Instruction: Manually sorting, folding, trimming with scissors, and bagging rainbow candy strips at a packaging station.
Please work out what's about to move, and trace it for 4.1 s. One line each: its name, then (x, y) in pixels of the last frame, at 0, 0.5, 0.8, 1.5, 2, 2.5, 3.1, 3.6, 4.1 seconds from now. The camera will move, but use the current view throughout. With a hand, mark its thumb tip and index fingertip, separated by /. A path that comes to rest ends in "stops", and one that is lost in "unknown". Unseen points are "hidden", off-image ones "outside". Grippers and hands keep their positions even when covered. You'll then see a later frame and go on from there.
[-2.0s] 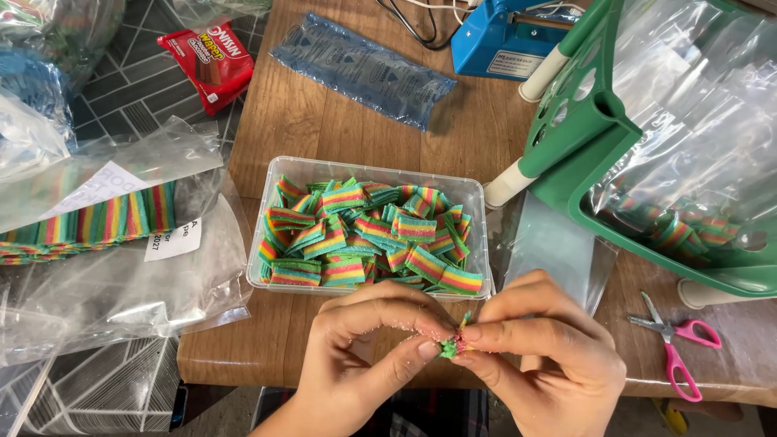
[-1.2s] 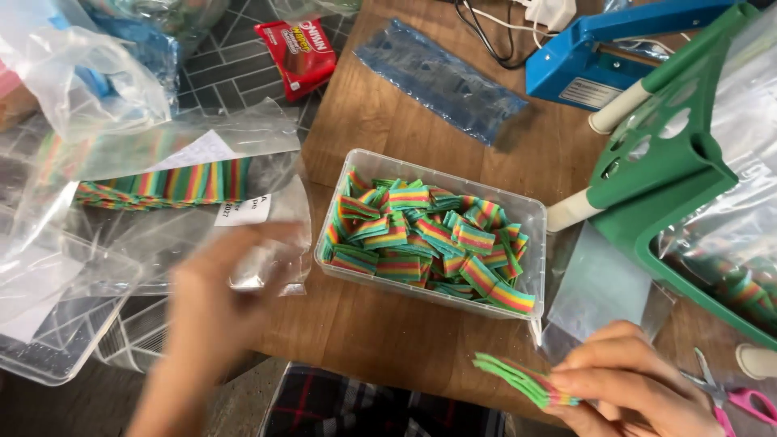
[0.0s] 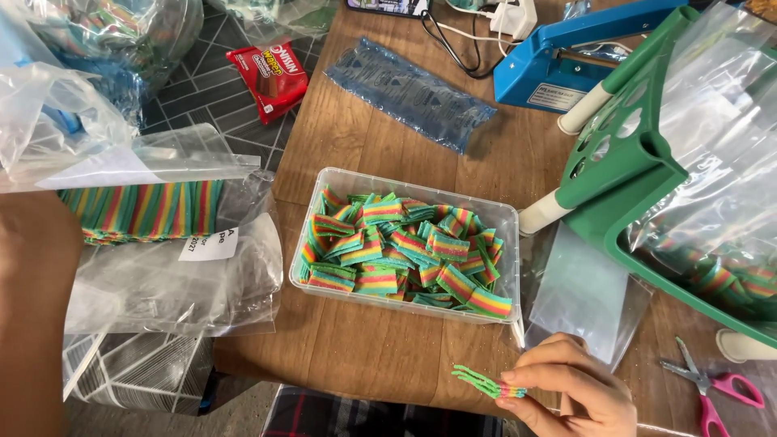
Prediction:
stack of rainbow candy strips: (488, 384) (483, 384) (477, 384) (423, 405) (435, 369) (445, 297) (454, 316) (466, 311) (467, 365)
rainbow candy strip: hidden hidden hidden (240, 275) (391, 233) (443, 245) (461, 286) (463, 284) (464, 294)
right hand: (491, 391)/(509, 372) (489, 392)/(506, 373) (482, 392)/(497, 373) (419, 415)/(432, 393) (436, 378)/(450, 361) (450, 291)/(459, 282) (454, 319)/(471, 307) (463, 317)/(487, 292) (476, 372)/(513, 385)

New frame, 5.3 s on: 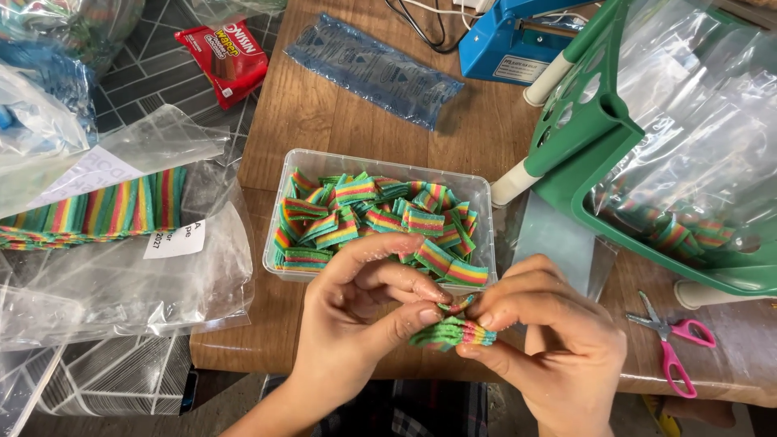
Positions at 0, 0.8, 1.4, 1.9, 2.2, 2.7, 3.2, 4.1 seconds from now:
pink-handled scissors: (668, 336) (668, 336) (668, 336) (668, 336) (668, 336) (668, 336) (668, 336) (682, 355)
stack of rainbow candy strips: (453, 333) (458, 330) (473, 348) (486, 337) (487, 325) (502, 303) (462, 280) (394, 237)
rainbow candy strip: (456, 306) (468, 311) (472, 331) (486, 322) (488, 313) hidden hidden hidden
left hand: (435, 316)/(418, 246) (437, 320)/(425, 264) (429, 378)/(441, 319) (429, 328)/(455, 325) (458, 380)/(463, 308) (480, 343)/(476, 307) (459, 322)/(483, 279) (394, 280)/(411, 197)
right hand: (455, 343)/(487, 328) (456, 340)/(484, 321) (498, 360)/(496, 320) (537, 343)/(525, 300) (534, 334)/(532, 293) (521, 317)/(529, 276) (579, 295)/(584, 241) (667, 389)/(740, 351)

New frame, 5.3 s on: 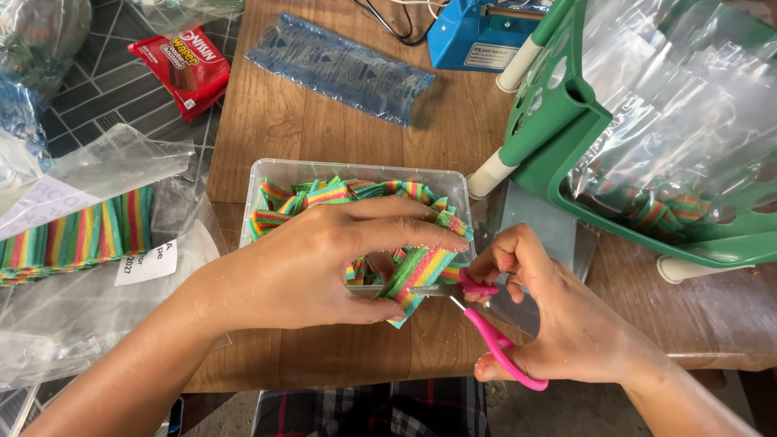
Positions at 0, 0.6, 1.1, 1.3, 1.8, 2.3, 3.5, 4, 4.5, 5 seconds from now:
pink-handled scissors: (471, 308) (469, 305) (470, 304) (468, 308) (497, 284) (623, 295) hidden (649, 297) stops
stack of rainbow candy strips: (419, 274) (415, 273) (414, 281) (412, 280) (411, 171) (403, 220) (361, 234) stops
left hand: (391, 313)/(462, 250) (384, 305)/(459, 247) (391, 322)/(460, 251) (391, 325)/(459, 251) (342, 206)/(429, 184) (364, 231)/(402, 220) (113, 276)/(113, 225) (125, 268)/(133, 232) (142, 255)/(140, 232) (117, 239)/(117, 237)
right hand: (470, 376)/(508, 281) (470, 367)/(511, 277) (467, 343)/(520, 285) (464, 335)/(523, 295) (502, 325)/(540, 276) (601, 328)/(674, 293) unknown

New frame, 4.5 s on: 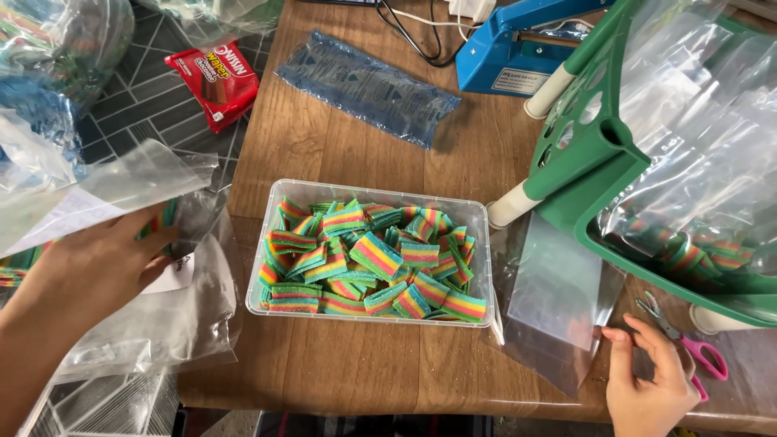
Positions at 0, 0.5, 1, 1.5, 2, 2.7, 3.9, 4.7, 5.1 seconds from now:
bunch of rainbow candy strips: hidden (149, 215) (119, 202) (89, 203) (217, 235) (439, 290) (405, 255) (411, 290) (418, 305)
left hand: (163, 256)/(164, 233) (142, 239)/(142, 237) (96, 208)/(87, 198) (44, 183)/(50, 170) unknown
right hand: (623, 321)/(632, 317) (621, 320)/(624, 316) (620, 317)/(619, 315) (617, 318)/(617, 315) (629, 326)/(622, 323) (475, 301)/(447, 265) (439, 247)/(437, 232) (438, 280)/(438, 272) (446, 283)/(461, 280)

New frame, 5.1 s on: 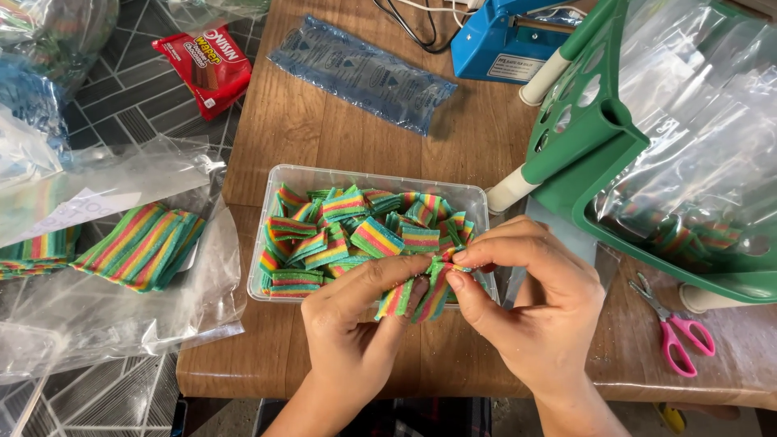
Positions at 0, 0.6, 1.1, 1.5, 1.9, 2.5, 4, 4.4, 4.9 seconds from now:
bunch of rainbow candy strips: (422, 289) (425, 289) (441, 303) (423, 311) (426, 289) (417, 290) (455, 303) (438, 308) (554, 286)
left hand: (404, 291)/(425, 264) (414, 290)/(428, 271) (422, 290)/(426, 294) (425, 305)/(428, 303) (401, 248)/(412, 255) (404, 260)/(416, 262) (419, 257)/(401, 196) (436, 257)/(438, 228) (410, 259)/(425, 256)
right hand: (450, 266)/(466, 262) (449, 265)/(466, 260) (464, 279)/(463, 278) (464, 304)/(448, 322) (456, 300)/(446, 315) (453, 296)/(457, 294) (485, 312)/(490, 304) (456, 291)/(462, 287) (592, 275)/(609, 265)

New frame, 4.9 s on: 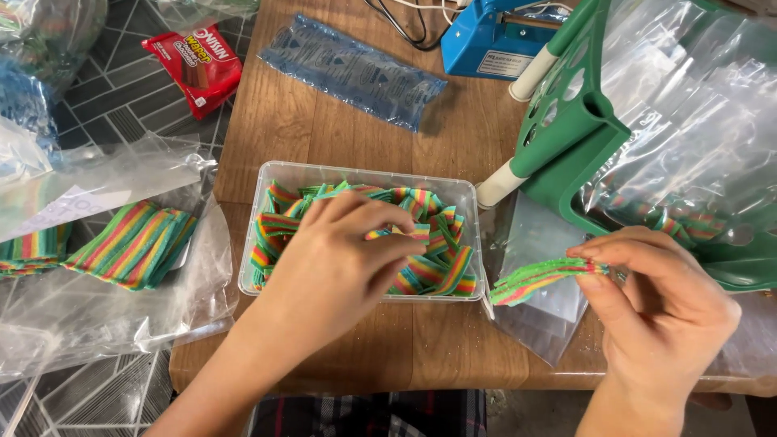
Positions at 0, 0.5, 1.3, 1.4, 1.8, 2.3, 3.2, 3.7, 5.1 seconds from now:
bunch of rainbow candy strips: (544, 277) (554, 294) (457, 289) (453, 280) (452, 287) (456, 299) (428, 328) (427, 352) (431, 367)
left hand: (403, 253)/(417, 250) (465, 283)/(450, 246) (438, 278)/(445, 275) (428, 272)/(438, 261) (427, 277)/(437, 267) (429, 294)/(440, 284) (403, 328)/(414, 313) (333, 348)/(350, 313) (104, 256)/(107, 239)
right hand: (581, 264)/(597, 254) (588, 288)/(606, 281) (463, 290)/(471, 278) (459, 280)/(467, 271) (459, 284)/(470, 274) (466, 294)/(478, 285) (443, 327)/(452, 304) (461, 354)/(457, 322) (457, 368)/(455, 348)

